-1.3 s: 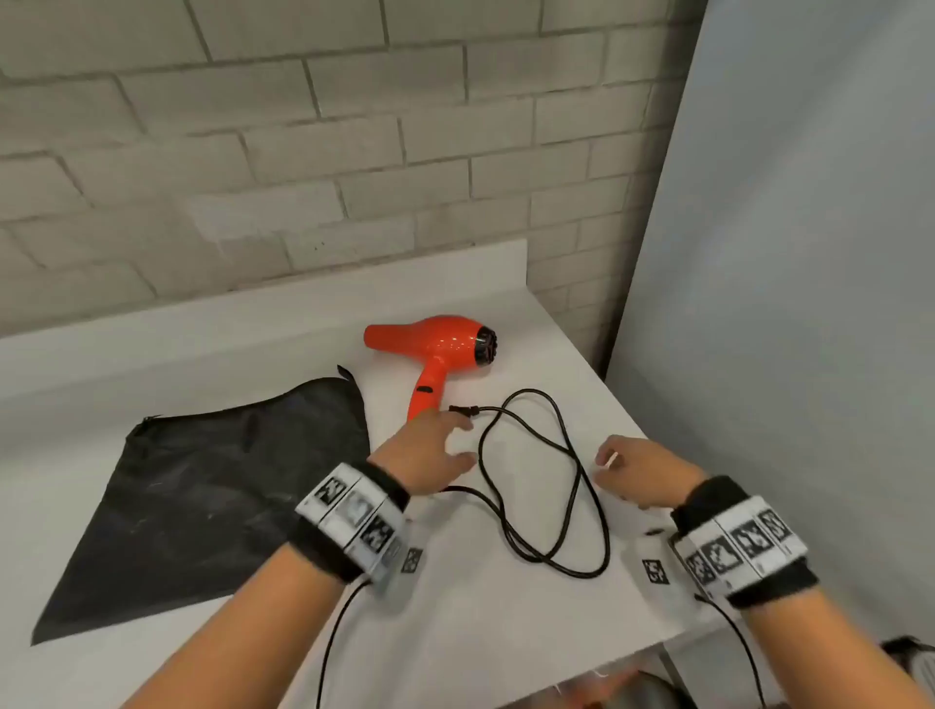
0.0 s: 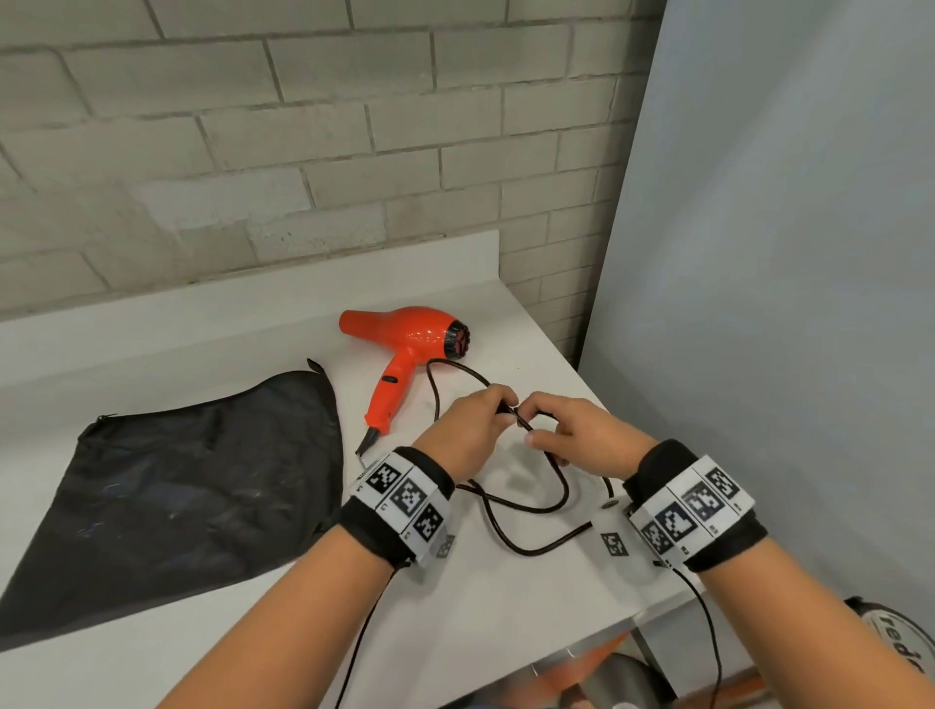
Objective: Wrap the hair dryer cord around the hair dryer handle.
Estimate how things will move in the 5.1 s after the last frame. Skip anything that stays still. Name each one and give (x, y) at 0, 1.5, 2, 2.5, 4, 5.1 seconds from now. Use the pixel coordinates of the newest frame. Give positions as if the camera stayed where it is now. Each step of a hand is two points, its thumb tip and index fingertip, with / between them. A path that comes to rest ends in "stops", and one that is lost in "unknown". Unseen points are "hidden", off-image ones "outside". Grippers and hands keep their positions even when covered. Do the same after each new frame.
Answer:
orange hair dryer: (413, 333) (413, 333) (413, 333) (413, 333) (322, 297) (318, 373)
black power cord: (511, 453) (448, 438) (482, 415) (533, 456) (475, 480) (456, 457)
left hand: (512, 410)/(515, 397) (437, 387)/(459, 384) (443, 316)/(462, 321) (468, 413)/(480, 415) (389, 407)/(390, 407) (402, 416)/(397, 386)
right hand: (522, 433)/(519, 427) (511, 417)/(494, 411) (559, 432)/(559, 421) (587, 423)/(582, 397) (363, 428)/(383, 393) (479, 302)/(479, 292)

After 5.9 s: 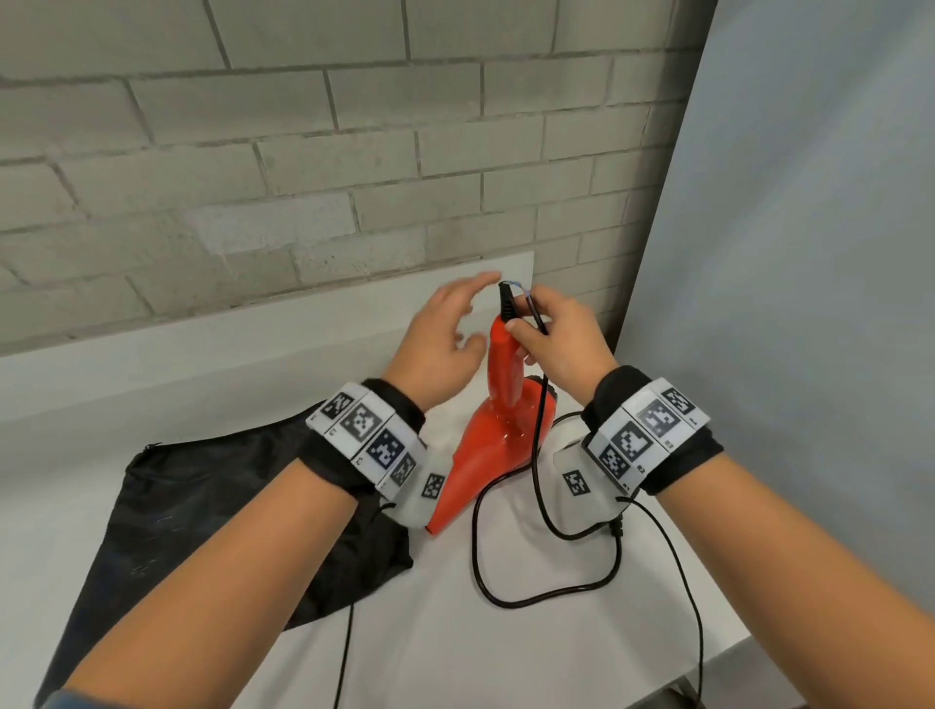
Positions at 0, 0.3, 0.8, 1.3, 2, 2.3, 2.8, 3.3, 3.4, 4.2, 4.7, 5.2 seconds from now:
orange hair dryer: (495, 436) (504, 430) (583, 392) (631, 372) (606, 387) (623, 381) (628, 370) (614, 385) (607, 390) (632, 372) (616, 395) (608, 401)
black power cord: (538, 490) (540, 482) (623, 398) (582, 417) (583, 417) (589, 416) (578, 299) (547, 286) (533, 281) (571, 291) (550, 307) (548, 298)
left hand: (482, 330)/(497, 268) (529, 313)/(572, 287) (547, 267)/(559, 286) (550, 251)/(576, 268) (524, 235)/(547, 235) (547, 216)/(593, 274) (557, 255)/(591, 277) (523, 239)/(560, 238) (510, 239)/(545, 232) (539, 236)/(592, 297) (540, 258)/(566, 297) (531, 248)/(561, 275)
right hand: (507, 317)/(507, 312) (514, 340)/(506, 315) (600, 294)/(611, 314) (543, 330)/(526, 309) (577, 328)/(549, 332) (562, 237)/(546, 246) (578, 240)/(578, 262) (545, 349)/(532, 301) (537, 368)/(519, 331) (563, 245)/(553, 240) (563, 271)/(552, 287) (566, 291)/(545, 308)

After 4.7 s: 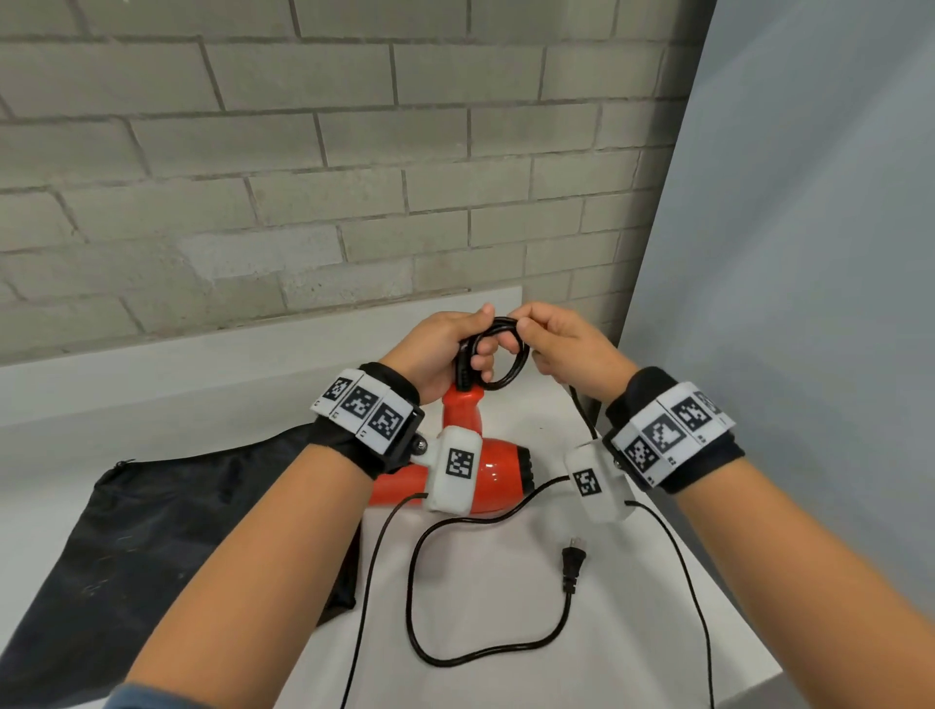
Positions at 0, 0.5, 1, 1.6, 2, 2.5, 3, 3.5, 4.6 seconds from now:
orange hair dryer: (479, 472) (482, 476) (476, 455) (486, 452) (485, 463) (489, 470) (479, 471) (472, 476) (473, 478)
black power cord: (494, 355) (495, 345) (484, 334) (504, 325) (520, 357) (509, 354) (507, 356) (501, 360) (498, 357)
left hand: (493, 304)/(516, 344) (486, 294)/(511, 323) (471, 307)/(501, 299) (495, 305)/(524, 307) (498, 289)/(537, 351) (503, 301)/(525, 347) (508, 332)/(517, 342) (487, 326)/(477, 335) (489, 335)/(489, 333)
right hand: (517, 317)/(505, 333) (524, 336)/(502, 351) (500, 410)/(485, 391) (540, 351)/(505, 345) (506, 309)/(504, 323) (530, 324)/(510, 344) (523, 323)/(504, 330) (560, 354)/(551, 347) (589, 388)/(575, 368)

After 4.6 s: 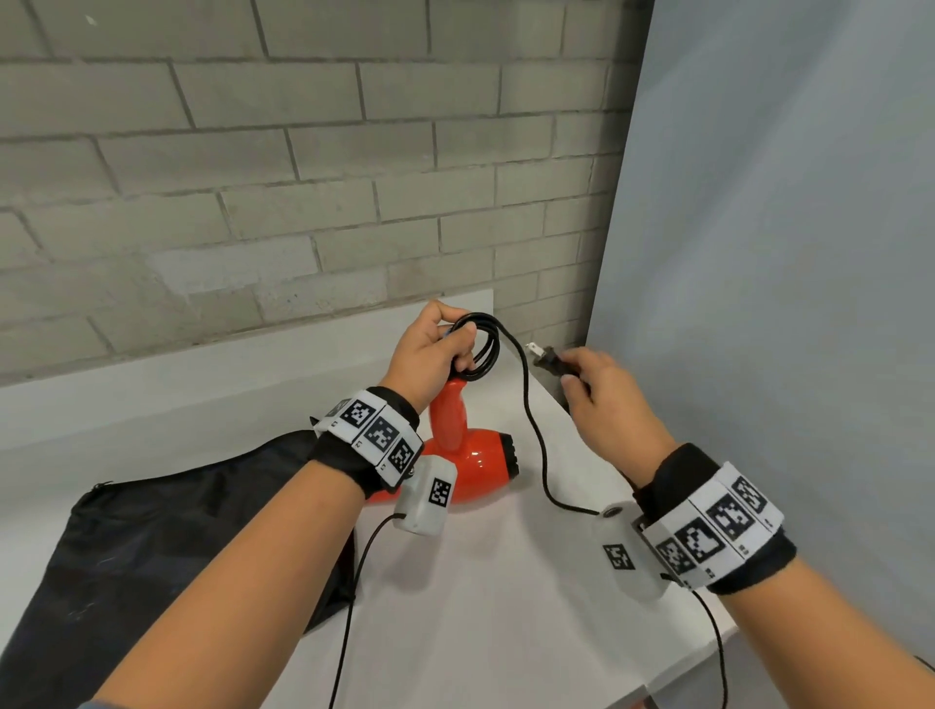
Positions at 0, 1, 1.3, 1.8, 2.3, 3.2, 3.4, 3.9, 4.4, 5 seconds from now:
orange hair dryer: (463, 462) (466, 457) (470, 454) (472, 455) (463, 455) (446, 464) (445, 467) stops
black power cord: (479, 348) (486, 357) (486, 355) (484, 366) (480, 366) (484, 381) (483, 378) (482, 376) (473, 373) (463, 373)
left hand: (469, 328)/(470, 326) (470, 322)/(491, 333) (480, 324)/(484, 335) (480, 322)/(462, 335) (466, 317)/(450, 336) (464, 322)/(446, 343) (467, 323)/(448, 344) (464, 328)/(444, 349) (463, 333)/(441, 346) (460, 328)/(468, 347)
right hand: (564, 370)/(549, 354) (487, 357)/(475, 312) (481, 349)/(474, 338) (511, 341)/(510, 334) (568, 501)/(548, 499) (501, 431)/(485, 379) (469, 395)/(461, 379) (485, 395)/(479, 363) (507, 376)/(502, 385) (496, 348)/(498, 355)

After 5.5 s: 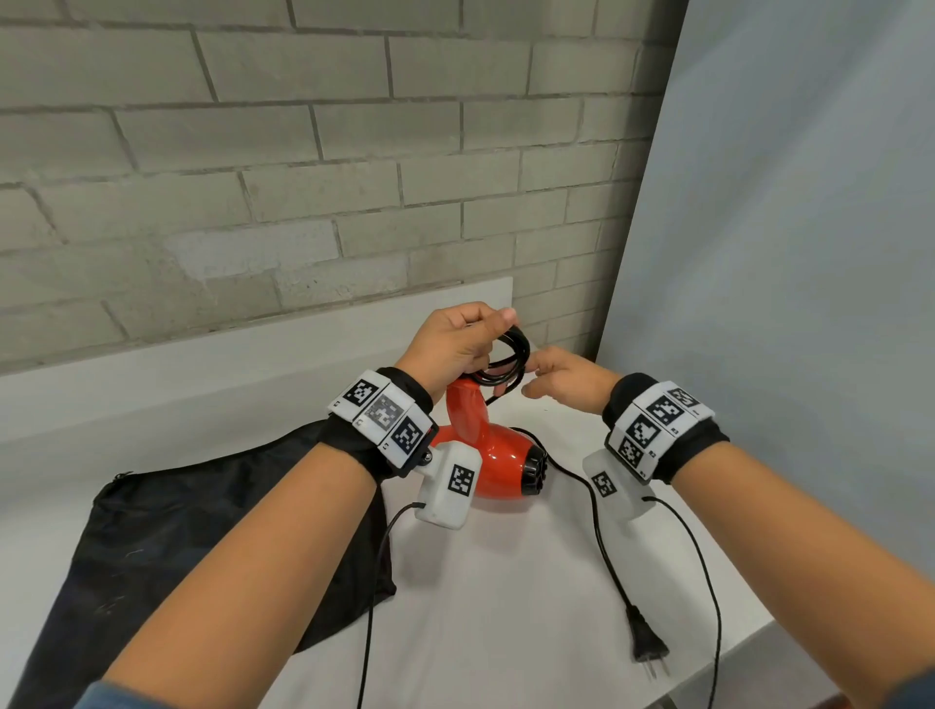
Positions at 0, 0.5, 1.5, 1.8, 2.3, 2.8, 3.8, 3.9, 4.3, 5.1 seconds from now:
orange hair dryer: (485, 456) (480, 457) (480, 458) (480, 456) (490, 451) (499, 456) (501, 443) stops
black power cord: (501, 360) (497, 340) (502, 335) (504, 330) (505, 334) (511, 336) (518, 329) (517, 328) stops
left hand: (509, 312)/(517, 330) (490, 323)/(502, 300) (486, 306)/(503, 310) (485, 306)/(502, 308) (488, 300)/(504, 307) (502, 304)/(514, 297) (498, 296)/(505, 303) (500, 292)/(504, 304) (504, 288)/(503, 302) (508, 292)/(513, 288)
right hand: (513, 389)/(494, 391) (517, 272)/(504, 283) (526, 365)/(519, 365) (548, 289)/(543, 282) (575, 532)/(612, 529) (617, 545)/(633, 540) (551, 345)/(569, 335) (541, 349)/(554, 341) (531, 355)/(533, 359) (521, 342)/(523, 348)

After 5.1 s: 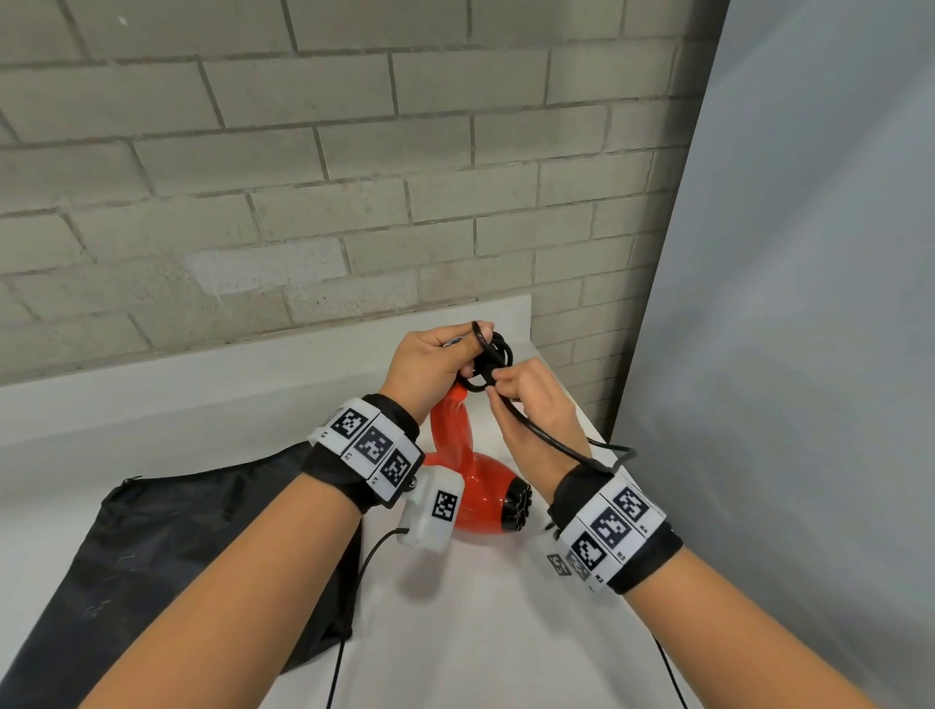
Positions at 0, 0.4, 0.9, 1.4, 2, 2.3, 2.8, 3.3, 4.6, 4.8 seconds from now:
orange hair dryer: (469, 488) (470, 492) (468, 482) (465, 490) (464, 484) (460, 486) (455, 486) (451, 487) (448, 494) (446, 493)
black power cord: (489, 363) (493, 366) (497, 363) (491, 362) (493, 360) (485, 361) (477, 368) (477, 366) (467, 368) (467, 369)
left hand: (486, 328)/(495, 323) (490, 338)/(500, 329) (489, 338)/(500, 323) (473, 329)/(491, 326) (458, 320)/(480, 317) (455, 319)/(476, 317) (452, 325)/(474, 322) (446, 321)/(475, 323) (450, 322)/(480, 323) (470, 337)/(483, 319)
right hand: (492, 386)/(492, 393) (494, 353)/(509, 369) (485, 349)/(485, 364) (485, 361)/(478, 326) (569, 447)/(539, 437) (588, 493)/(571, 499) (459, 395)/(455, 397) (497, 417)/(490, 395) (491, 373)/(473, 380) (500, 345)/(486, 350)

